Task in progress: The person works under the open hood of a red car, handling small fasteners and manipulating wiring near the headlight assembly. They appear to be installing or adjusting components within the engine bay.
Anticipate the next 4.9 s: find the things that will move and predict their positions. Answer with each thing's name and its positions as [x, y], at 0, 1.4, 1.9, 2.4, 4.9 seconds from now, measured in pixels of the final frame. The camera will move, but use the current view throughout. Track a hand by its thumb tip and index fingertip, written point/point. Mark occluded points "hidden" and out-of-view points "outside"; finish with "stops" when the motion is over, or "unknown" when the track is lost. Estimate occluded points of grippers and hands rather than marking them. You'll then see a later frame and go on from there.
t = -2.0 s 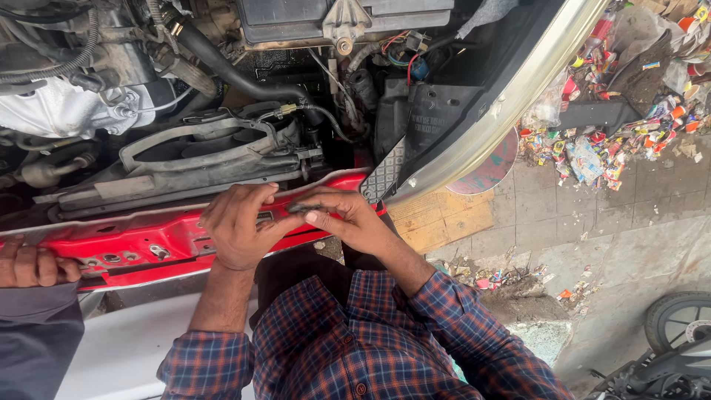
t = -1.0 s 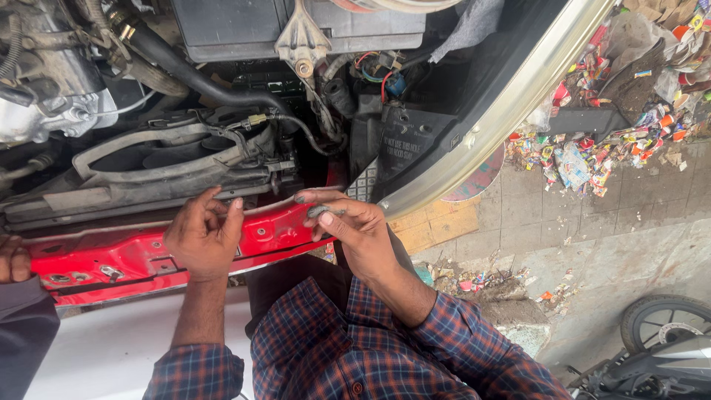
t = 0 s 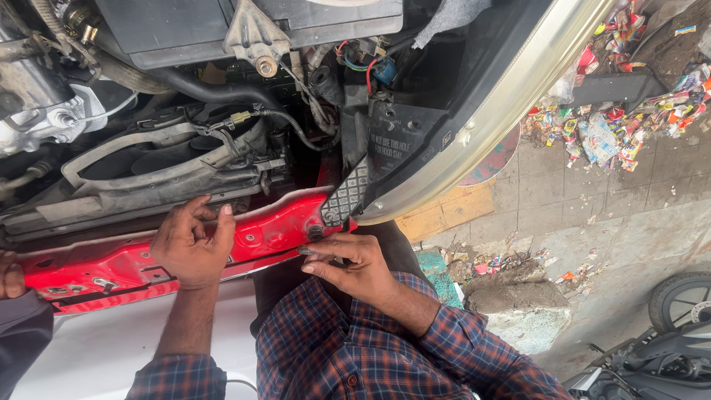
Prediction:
small dark metal clip: [310, 252] [361, 251] [362, 277] [366, 297] hidden
left hand: [225, 205]/[205, 196] [221, 199]/[205, 189] [221, 188]/[206, 184] [217, 181]/[202, 178] [355, 284]/[361, 273]
right hand: [310, 269]/[306, 250] [358, 256]/[356, 255] [372, 277]/[358, 280] [364, 305]/[363, 296] [367, 368]/[374, 345]

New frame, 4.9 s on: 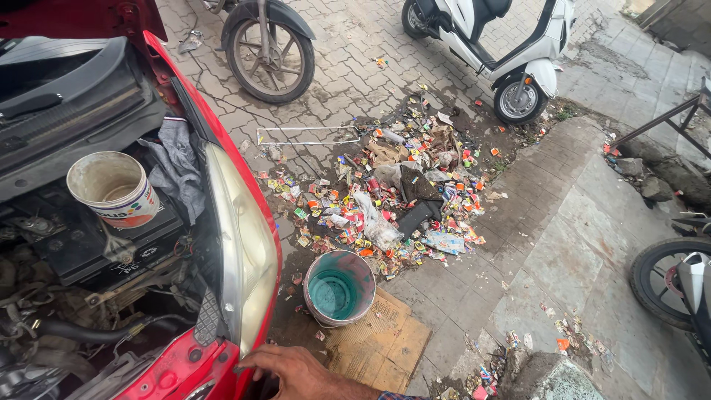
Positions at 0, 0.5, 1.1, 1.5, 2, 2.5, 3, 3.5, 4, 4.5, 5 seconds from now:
small silver bolt: hidden [194, 384] [218, 372] [213, 366] [235, 365] [196, 374] hidden hidden hidden hidden hidden
left hand: [263, 387]/[266, 379] [194, 397]/[192, 387] [224, 375]/[221, 370] [213, 373]/[222, 360] [233, 372]/[228, 378] [199, 385]/[212, 373] [230, 374]/[231, 348] [233, 376]/[238, 356] [218, 368]/[225, 346] [220, 370]/[228, 349] [218, 370]/[223, 353]
right hand: outside/[243, 367] [244, 374]/[236, 343] [248, 360]/[247, 355] [246, 350]/[239, 347] [268, 315]/[256, 352] [245, 339]/[236, 344] [235, 359]/[235, 372] [245, 369]/[246, 389] [223, 376]/[225, 388] [220, 376]/outside [211, 387]/outside

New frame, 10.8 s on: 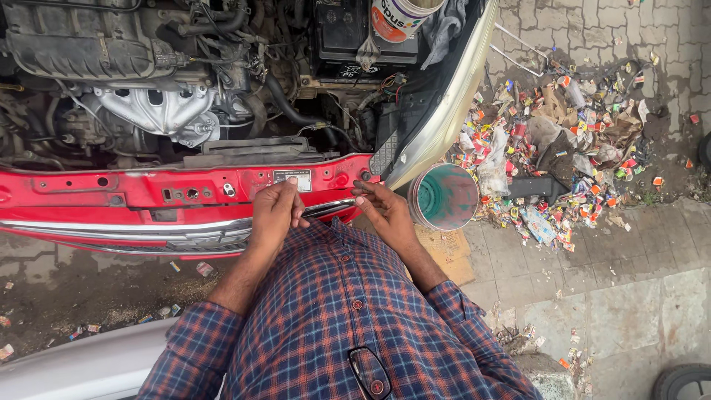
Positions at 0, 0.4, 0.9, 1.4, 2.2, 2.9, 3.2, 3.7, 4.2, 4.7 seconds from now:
small dark metal clip: [362, 192] [354, 191] [322, 184] hidden hidden hidden hidden hidden hidden hidden
left hand: [294, 183]/[301, 199] [312, 182]/[299, 181] [311, 187]/[329, 182] [300, 148]/[303, 159] [350, 160]/[346, 163] [348, 157]/[345, 153] [347, 173]/[348, 163] [341, 184]/[348, 173] [348, 174]/[348, 174] [347, 173]/[330, 176]
right hand: [358, 202]/[358, 182] [348, 199]/[350, 178] [330, 180]/[330, 170] [449, 178]/[443, 180] [478, 93]/[489, 85] [480, 100]/[489, 93] [480, 100]/[489, 93] [481, 102]/[491, 96] [486, 102]/[490, 95] [487, 108]/[483, 102]

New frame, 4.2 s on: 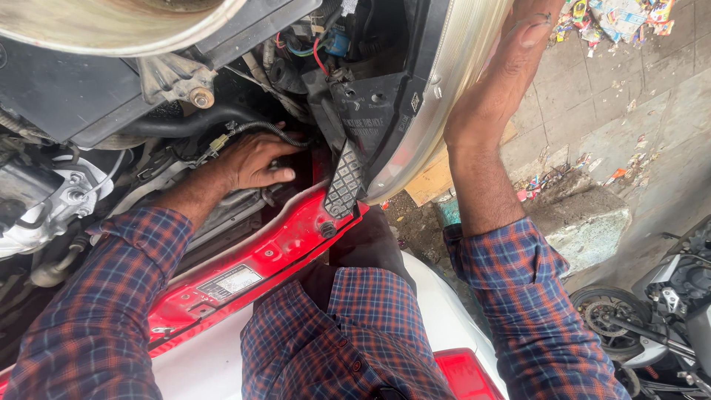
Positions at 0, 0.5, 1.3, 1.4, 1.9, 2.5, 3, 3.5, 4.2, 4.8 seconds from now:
left hand: [293, 179]/[299, 152] [297, 150]/[278, 148] [297, 143]/[296, 129] [298, 148]/[294, 122] [292, 145]/[286, 113] [286, 133]/[281, 105] [294, 146]/[286, 117] [291, 136]/[285, 117] [296, 151]/[294, 125] [281, 159]/[292, 119]
right hand: [534, 36]/outside [535, 29]/outside [544, 35]/outside [544, 36]/outside [544, 37]/outside [539, 32]/outside [542, 30]/outside [550, 33]/outside [543, 43]/outside [541, 32]/outside

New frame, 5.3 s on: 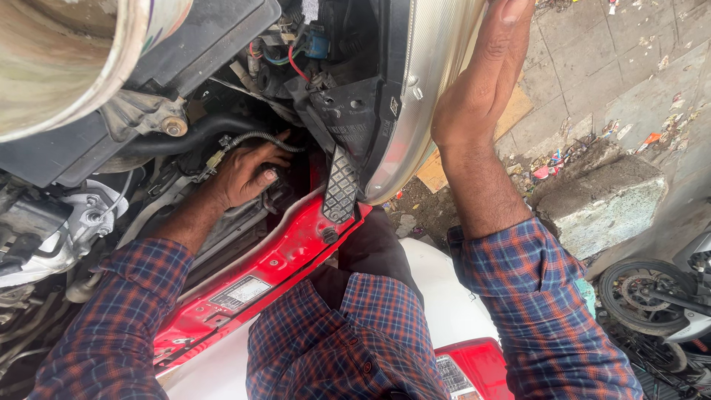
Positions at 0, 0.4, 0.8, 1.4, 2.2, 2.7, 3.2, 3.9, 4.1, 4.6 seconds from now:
left hand: [272, 175]/[285, 133] [279, 181]/[287, 130] [285, 196]/[291, 131] [284, 217]/[289, 148] [267, 190]/[277, 145] [270, 190]/[266, 137] [275, 188]/[265, 135] [277, 193]/[260, 130] [281, 208]/[268, 131] [271, 223]/[290, 131]
right hand: [506, 26]/outside [506, 26]/outside [510, 30]/outside [510, 23]/outside [505, 26]/outside [502, 13]/outside outside [499, 4]/outside [498, 3]/outside outside

